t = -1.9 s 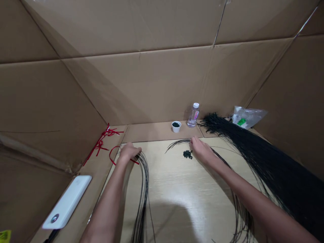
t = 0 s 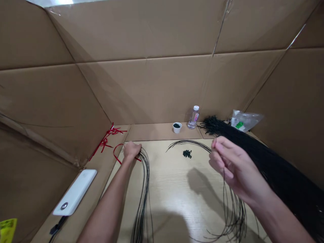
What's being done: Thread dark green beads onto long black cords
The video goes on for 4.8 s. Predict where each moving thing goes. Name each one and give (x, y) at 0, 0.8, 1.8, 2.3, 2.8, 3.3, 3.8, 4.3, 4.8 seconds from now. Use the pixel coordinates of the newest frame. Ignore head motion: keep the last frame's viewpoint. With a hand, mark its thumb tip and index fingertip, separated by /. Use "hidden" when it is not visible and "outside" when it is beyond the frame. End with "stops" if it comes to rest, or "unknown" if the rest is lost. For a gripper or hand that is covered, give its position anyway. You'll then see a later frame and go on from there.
long black cord: (224, 186) (189, 177) (181, 163) (183, 163) (188, 167) (186, 169) (186, 172) stops
left hand: (140, 146)/(139, 149) (175, 150)/(173, 150) (180, 154)/(179, 155) (185, 155)/(184, 157) (180, 154)/(184, 154) (183, 156)/(183, 155) (185, 157)/(183, 155) stops
right hand: (212, 141)/(212, 148) (185, 155)/(183, 154) (183, 161)/(183, 166) (184, 157)/(184, 161) (191, 157)/(193, 159) (188, 161)/(189, 163) (186, 163)/(187, 165) stops

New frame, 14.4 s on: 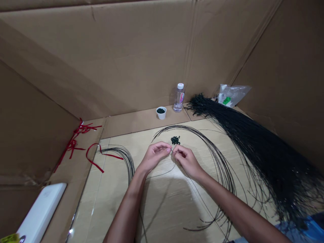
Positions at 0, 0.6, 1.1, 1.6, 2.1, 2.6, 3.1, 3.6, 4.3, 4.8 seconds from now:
long black cord: (174, 166) (174, 167) (174, 166) (174, 166) (171, 166) (170, 176) (172, 177) stops
dark green bead: (171, 148) (171, 150) (171, 151) (172, 151) (171, 162) (170, 174) (172, 176) (172, 175) (172, 175) (172, 178)
dark green bead: hidden hidden hidden hidden hidden hidden hidden hidden (162, 136) (171, 146)
left hand: (173, 150)/(172, 149) (172, 151)/(172, 150) (173, 152)/(172, 152) (172, 150)/(171, 151) (169, 146)/(167, 149) (169, 146)/(168, 148) (171, 145)/(172, 145) (170, 145)/(171, 145) (164, 140)/(167, 141) (173, 147)/(172, 144)
right hand: (174, 155)/(176, 158) (174, 157)/(175, 160) (174, 156)/(175, 159) (172, 153)/(173, 158) (170, 155)/(172, 159) (168, 166)/(173, 168) (173, 151)/(177, 156) (173, 151)/(177, 156) (173, 151)/(177, 156) (170, 151)/(174, 158)

